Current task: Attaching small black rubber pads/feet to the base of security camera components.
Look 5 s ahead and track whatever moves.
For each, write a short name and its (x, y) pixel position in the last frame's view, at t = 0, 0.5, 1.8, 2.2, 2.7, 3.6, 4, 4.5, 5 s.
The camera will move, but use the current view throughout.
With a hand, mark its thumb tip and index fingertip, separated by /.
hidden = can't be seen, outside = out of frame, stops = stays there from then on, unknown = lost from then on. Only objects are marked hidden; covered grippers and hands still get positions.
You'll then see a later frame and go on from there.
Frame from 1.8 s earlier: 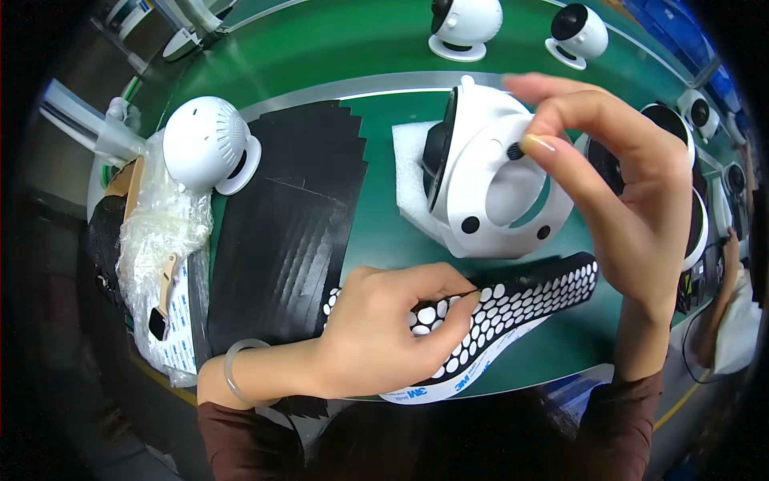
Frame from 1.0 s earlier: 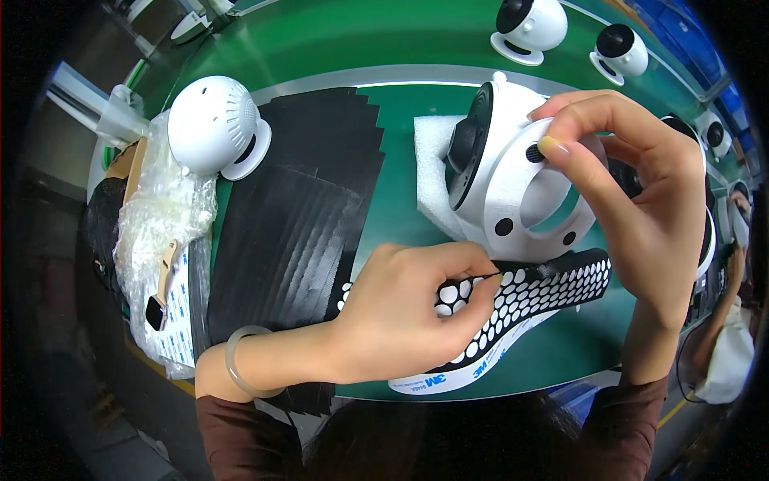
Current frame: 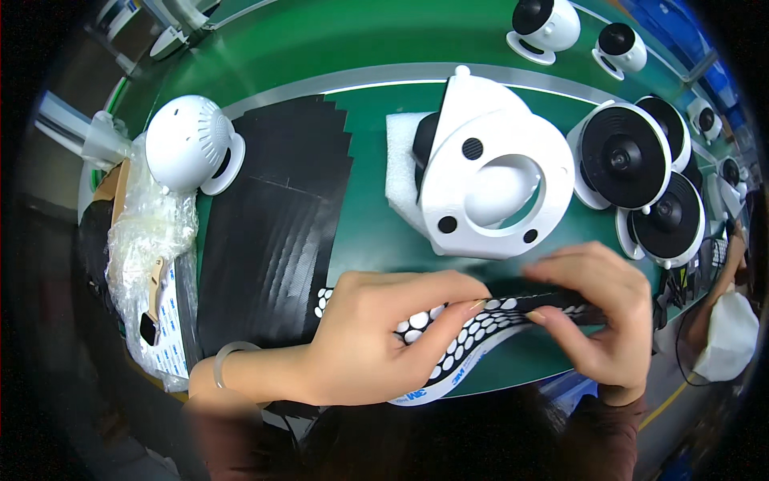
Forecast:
white security camera with ring base: (493, 164) (493, 164) (494, 166) (493, 166) (494, 171) (466, 166) (459, 162) outside (597, 44)
3M sheet of black rubber pads: (469, 332) (471, 346) (474, 311) (473, 311) (473, 321) (468, 325) (465, 320) (480, 326) (470, 321)
small black rubber pad: hidden (503, 316) (563, 177) (559, 175) hidden hidden hidden hidden hidden
left hand: (469, 310)/(477, 296) (469, 329)/(468, 324) (462, 295)/(461, 288) (462, 295)/(461, 288) (470, 305)/(469, 298) (476, 314)/(475, 304) (472, 307)/(471, 300) (486, 314)/(486, 304) (495, 302)/(492, 298)
right hand: (540, 309)/(539, 272) (519, 324)/(522, 310) (578, 175)/(576, 171) (573, 175)/(574, 171) (537, 159)/(492, 66) (507, 219)/(457, 201) (514, 179)/(458, 148) (453, 37)/(436, 35) (315, 96)/(287, 22)

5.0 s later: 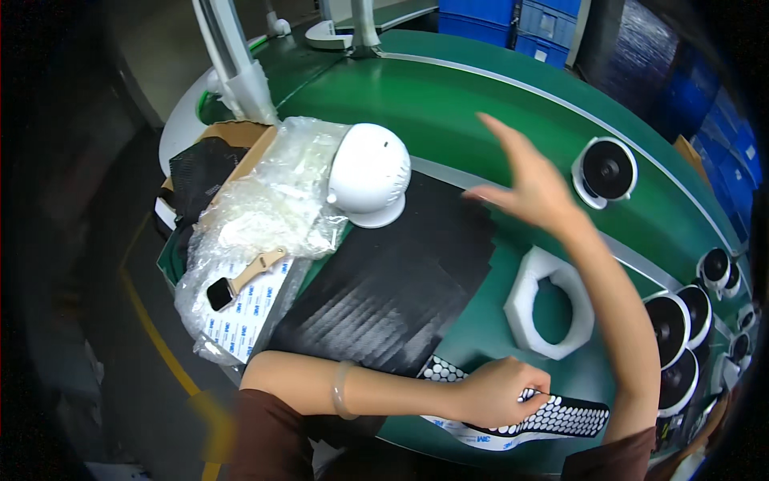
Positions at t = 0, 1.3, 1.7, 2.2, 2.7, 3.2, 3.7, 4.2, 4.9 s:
3M sheet of black rubber pads: (517, 411) (528, 403) (518, 429) (519, 438) (518, 432) (515, 418) (496, 407) (496, 409) (519, 402)
small black rubber pad: hidden hidden hidden (537, 414) (533, 409) (555, 367) (547, 343) (538, 344) (550, 353)
left hand: (540, 403)/(537, 401) (539, 389)/(538, 383) (530, 415)/(533, 409) (522, 422)/(527, 412) (521, 413)/(527, 406) (527, 408)/(524, 401) (533, 409)/(517, 414) (529, 410)/(516, 413) (534, 392)/(532, 371)
right hand: (482, 201)/(491, 128) (625, 265)/(613, 249) (565, 418)/(572, 405) (558, 421)/(566, 412) (556, 414)/(564, 409) (578, 376)/(580, 369) (558, 348)/(561, 339) (555, 348)/(556, 344) (561, 357)/(567, 348)

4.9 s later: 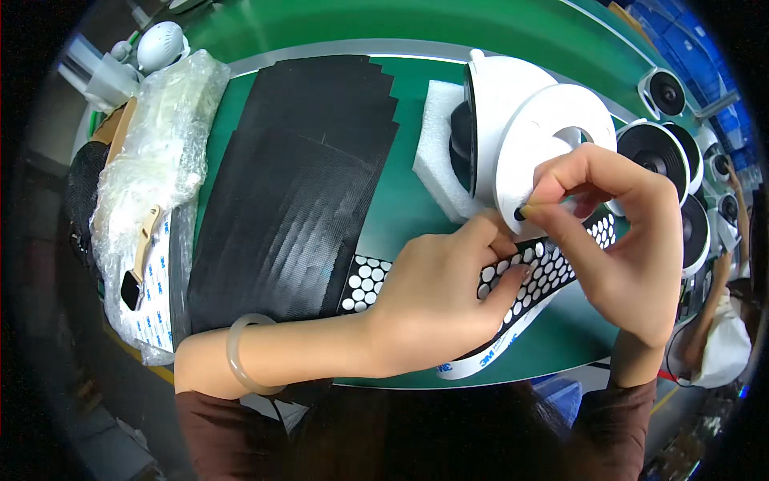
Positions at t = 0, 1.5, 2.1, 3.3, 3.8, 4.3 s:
3M sheet of black rubber pads: (499, 295) (511, 340) (505, 313) (494, 298) (503, 352) (515, 334)
small black rubber pad: (520, 213) (481, 210) stops
small black rubber pad: hidden (542, 297) (590, 202) (582, 196) stops
left hand: (516, 275)/(503, 244) (504, 308)/(501, 300) (495, 290)/(492, 286) (491, 266)/(484, 257) (498, 316)/(504, 308) (509, 300)/(500, 294)
right hand: (539, 213)/(544, 195) (551, 305)/(562, 293) (595, 203)/(593, 194) (585, 195)/(593, 196) (565, 313)/(570, 286) (575, 297)/(583, 275)

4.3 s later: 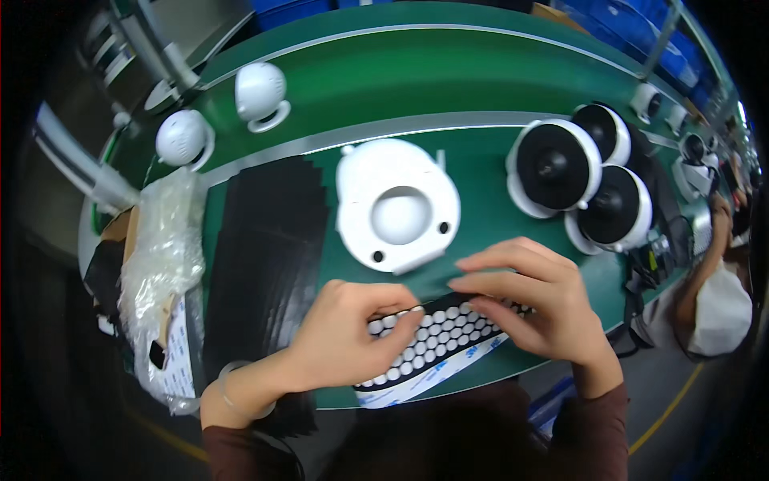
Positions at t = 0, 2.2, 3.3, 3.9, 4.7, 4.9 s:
white security camera with ring base: (261, 95) (261, 95) (290, 90) (174, 226) (201, 216) (201, 216)
3M sheet of black rubber pads: (427, 345) (419, 324) (431, 345) (423, 345) stops
left hand: (418, 320)/(415, 318) (400, 306)/(405, 302) (430, 331)/(428, 334) (438, 329)/(440, 327) (428, 325)/(430, 321) (426, 328)/(426, 320)
right hand: (474, 305)/(468, 286) (450, 171)/(456, 164) (296, 111)/(299, 51) (221, 247)/(188, 161) (470, 318)/(461, 304) (461, 314)/(455, 304)

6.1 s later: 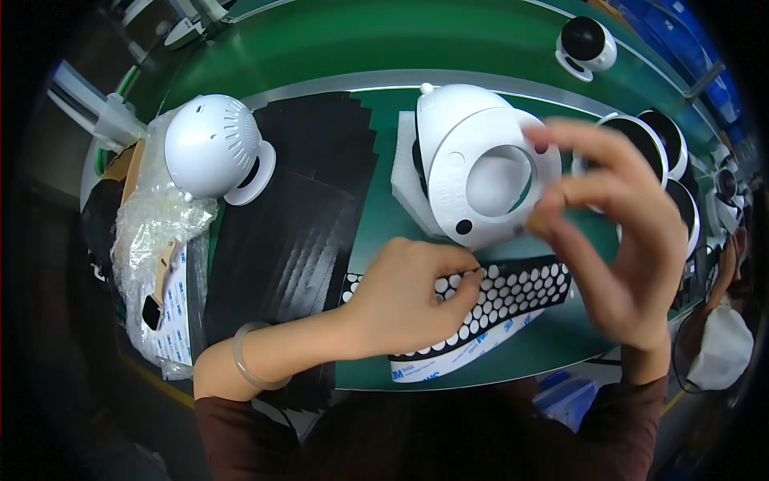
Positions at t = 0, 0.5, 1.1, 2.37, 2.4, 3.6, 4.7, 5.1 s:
white security camera with ring base: (484, 166) (494, 159) (496, 160) (511, 165) (508, 164) (463, 28) (513, 5) (513, 5)
white security camera with ring base: (217, 149) (217, 149) (217, 149) (217, 149) (217, 149) (217, 149) (308, 67) (488, 175)
small black rubber pad: (524, 228) (475, 161) (476, 166) (490, 177) (490, 177) hidden hidden hidden
left hand: (482, 286)/(478, 284) (481, 285)/(479, 281) (483, 284)/(482, 281) (487, 293)/(484, 292) (487, 294)/(484, 292) (488, 288)/(483, 294) (475, 285)/(472, 283) (476, 271)/(477, 268)
right hand: (559, 236)/(560, 225) (496, 153)/(498, 144) (495, 162)/(502, 152) (506, 117)/(492, 158) (506, 119)/(490, 157) (486, 71)/(482, 68) (297, 33)/(342, 25) (475, 105)/(508, 122)

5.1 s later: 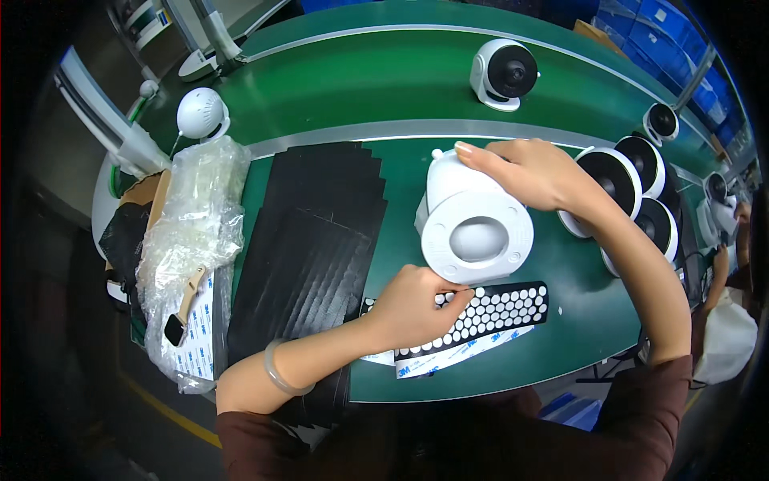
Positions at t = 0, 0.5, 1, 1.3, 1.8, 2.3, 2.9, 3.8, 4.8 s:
3M sheet of black rubber pads: (463, 321) (474, 317) (468, 355) (463, 368) (465, 365) (462, 327) (466, 329) (476, 337) (476, 335)
small black rubber pad: hidden hidden hidden hidden (491, 332) (535, 198) (532, 190) (548, 223) (545, 208)
left hand: (469, 294)/(470, 292) (470, 293)/(469, 291) (487, 346)/(487, 336) (478, 349)/(474, 344) (478, 345)/(473, 343) (466, 309)/(460, 306) (472, 313)/(473, 307) (488, 323)/(490, 310) (492, 319)/(490, 313)
right hand: (461, 158)/(492, 166) (486, 137)/(475, 147) (525, 335)/(525, 319) (516, 339)/(511, 332) (506, 332)/(509, 327) (546, 194)/(543, 192) (543, 190)/(544, 183) (568, 229)/(568, 222) (552, 206)/(558, 208)

